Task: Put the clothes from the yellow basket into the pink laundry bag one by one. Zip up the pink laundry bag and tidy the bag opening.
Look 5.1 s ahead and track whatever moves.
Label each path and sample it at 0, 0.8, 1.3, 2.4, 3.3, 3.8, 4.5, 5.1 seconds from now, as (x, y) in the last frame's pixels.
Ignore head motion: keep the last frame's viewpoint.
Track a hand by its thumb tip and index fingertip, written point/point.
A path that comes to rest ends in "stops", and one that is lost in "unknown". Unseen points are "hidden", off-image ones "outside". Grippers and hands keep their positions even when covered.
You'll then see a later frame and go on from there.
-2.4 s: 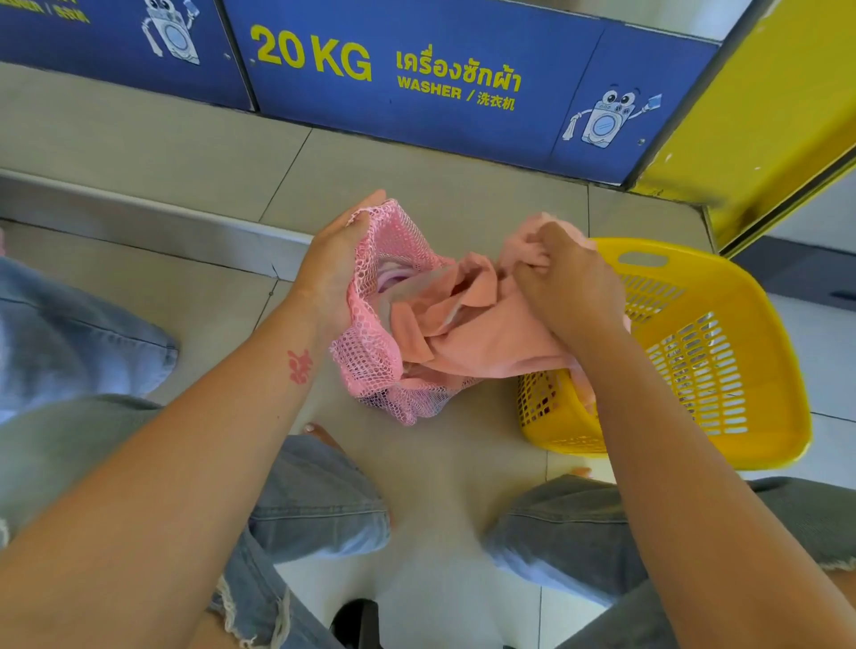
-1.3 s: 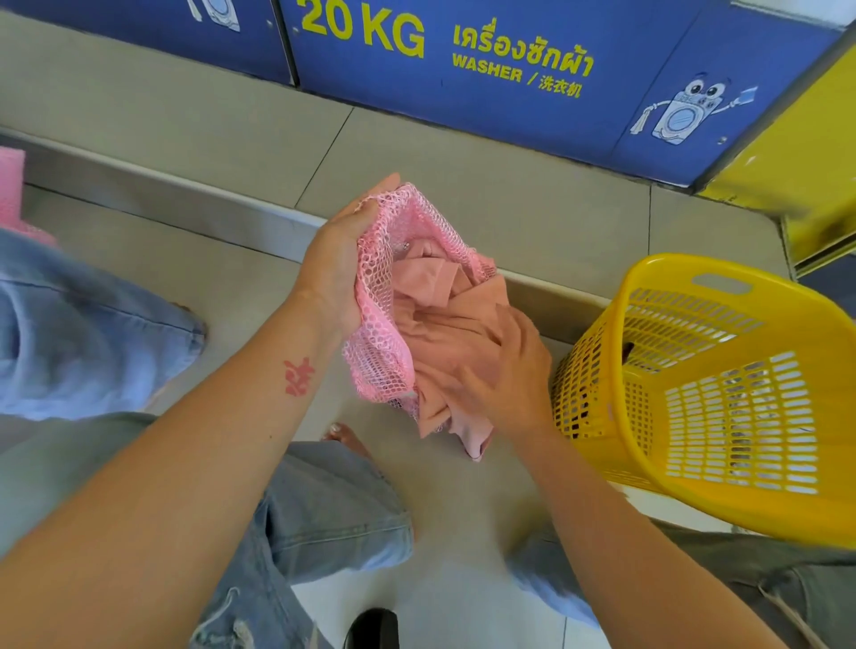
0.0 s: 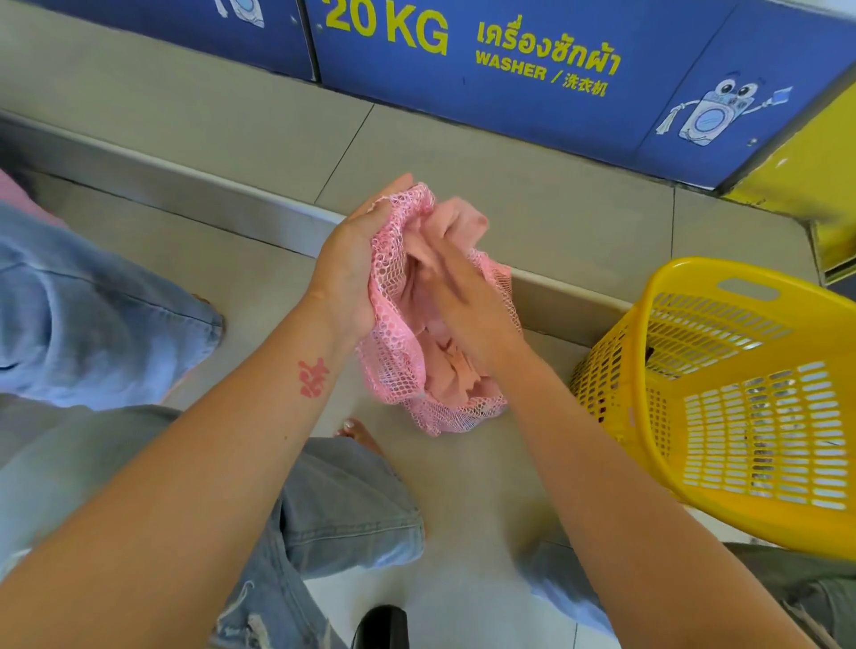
pink mesh laundry bag: (425, 321) (458, 327) (500, 353) (513, 341) (477, 349) (472, 333) stops
peach garment: (441, 314) (458, 313) (507, 357) (522, 357) (526, 388) (533, 340) (503, 359) (498, 362)
grey and green garment: (646, 367) (646, 367) (646, 367) (612, 415) (490, 341) (485, 304) (471, 312) (466, 314)
left hand: (394, 213)/(411, 191) (415, 221)/(442, 199) (465, 240)/(495, 218) (499, 240)/(519, 223) (455, 238)/(485, 214) (461, 235)/(488, 211) (444, 238)/(467, 215) (454, 236)/(465, 226)
right hand: (428, 271)/(422, 228) (449, 357)/(440, 308) (655, 289)/(681, 251) (600, 379)/(600, 367) (502, 308)/(508, 293) (445, 360)/(434, 306) (542, 281)/(543, 271) (547, 241)/(544, 242)

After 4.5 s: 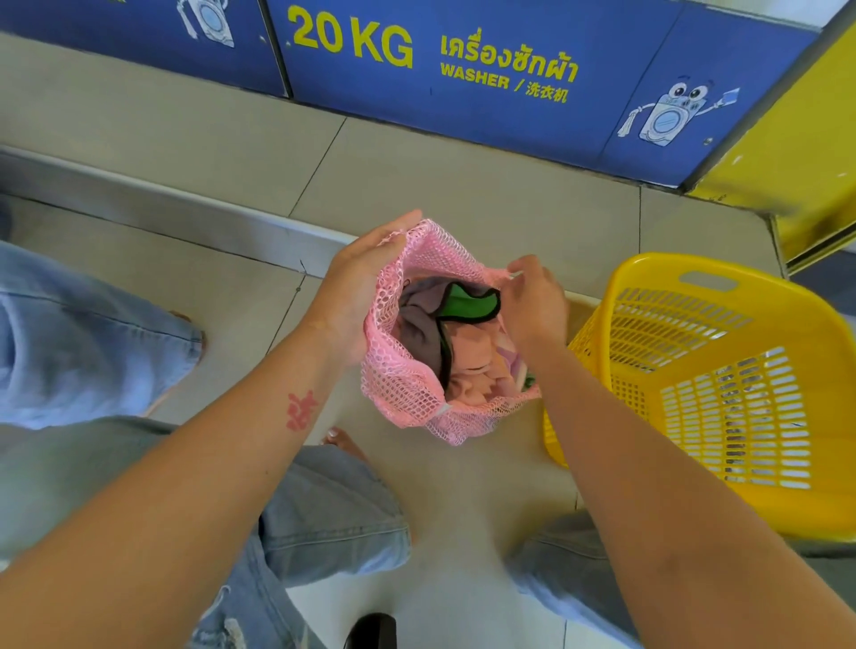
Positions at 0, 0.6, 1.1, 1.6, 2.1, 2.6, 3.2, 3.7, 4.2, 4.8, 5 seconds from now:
pink mesh laundry bag: (444, 337) (448, 337) (447, 335) (441, 327) (442, 351) (449, 354) (439, 359) (441, 350) (425, 366) (421, 325) (409, 329)
peach garment: (475, 359) (470, 362) (460, 368) (432, 369) (412, 408) (413, 392) (392, 398) (400, 392) (421, 379) (416, 365) (413, 374)
grey and green garment: (439, 314) (435, 316) (426, 316) (407, 321) (402, 348) (397, 377) (375, 390) (378, 393) (368, 386) (364, 362) (363, 389)
left hand: (407, 244)/(428, 221) (416, 241)/(427, 231) (397, 253)/(410, 223) (381, 275)/(403, 252) (465, 295)/(475, 276) (472, 227)/(467, 253) (465, 233)/(468, 257) (450, 214)/(456, 217) (455, 265)/(479, 234) (407, 191)/(407, 199) (330, 220)/(335, 217)
right hand: (511, 282)/(512, 273) (514, 243)/(512, 244) (526, 246)/(525, 239) (517, 204)/(508, 198) (519, 213)/(508, 210) (498, 227)/(493, 228) (493, 231)/(497, 226) (501, 251)/(510, 230) (509, 298)/(516, 284) (533, 292)/(543, 279) (523, 298)/(529, 281)

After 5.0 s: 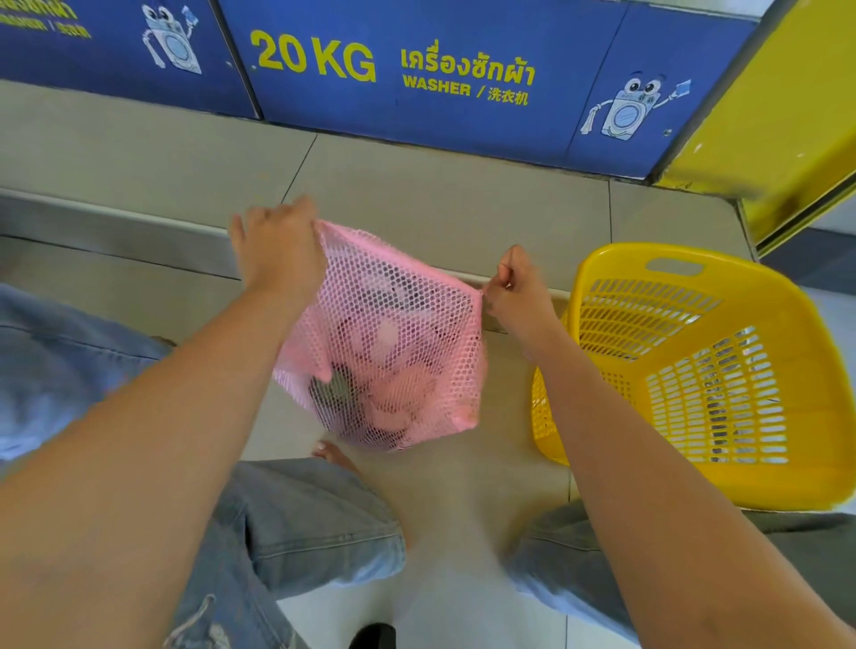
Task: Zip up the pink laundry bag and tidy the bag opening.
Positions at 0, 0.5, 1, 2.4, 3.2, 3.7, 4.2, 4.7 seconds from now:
pink mesh laundry bag: (384, 335) (406, 361) (385, 362) (391, 354) (424, 284) (475, 140) (468, 157) (462, 142)
peach garment: (391, 379) (412, 388) (392, 389) (400, 385) (436, 335) (489, 164) (484, 183) (482, 156)
grey and green garment: (338, 397) (362, 415) (353, 426) (366, 425) (380, 378) (441, 199) (469, 227) (463, 195)
left hand: (298, 234)/(303, 231) (439, 278)/(440, 276) (366, 278)/(369, 270) (370, 321)/(347, 309) (386, 219)/(373, 212) (446, 42)/(420, 53) (480, 242)/(467, 160) (457, 171)/(450, 93)
right hand: (494, 296)/(496, 279) (490, 297)/(497, 275) (484, 315)/(484, 299) (412, 328)/(446, 305) (464, 239)/(471, 237) (531, 80)/(547, 111) (484, 196)/(522, 137) (512, 178)/(522, 108)

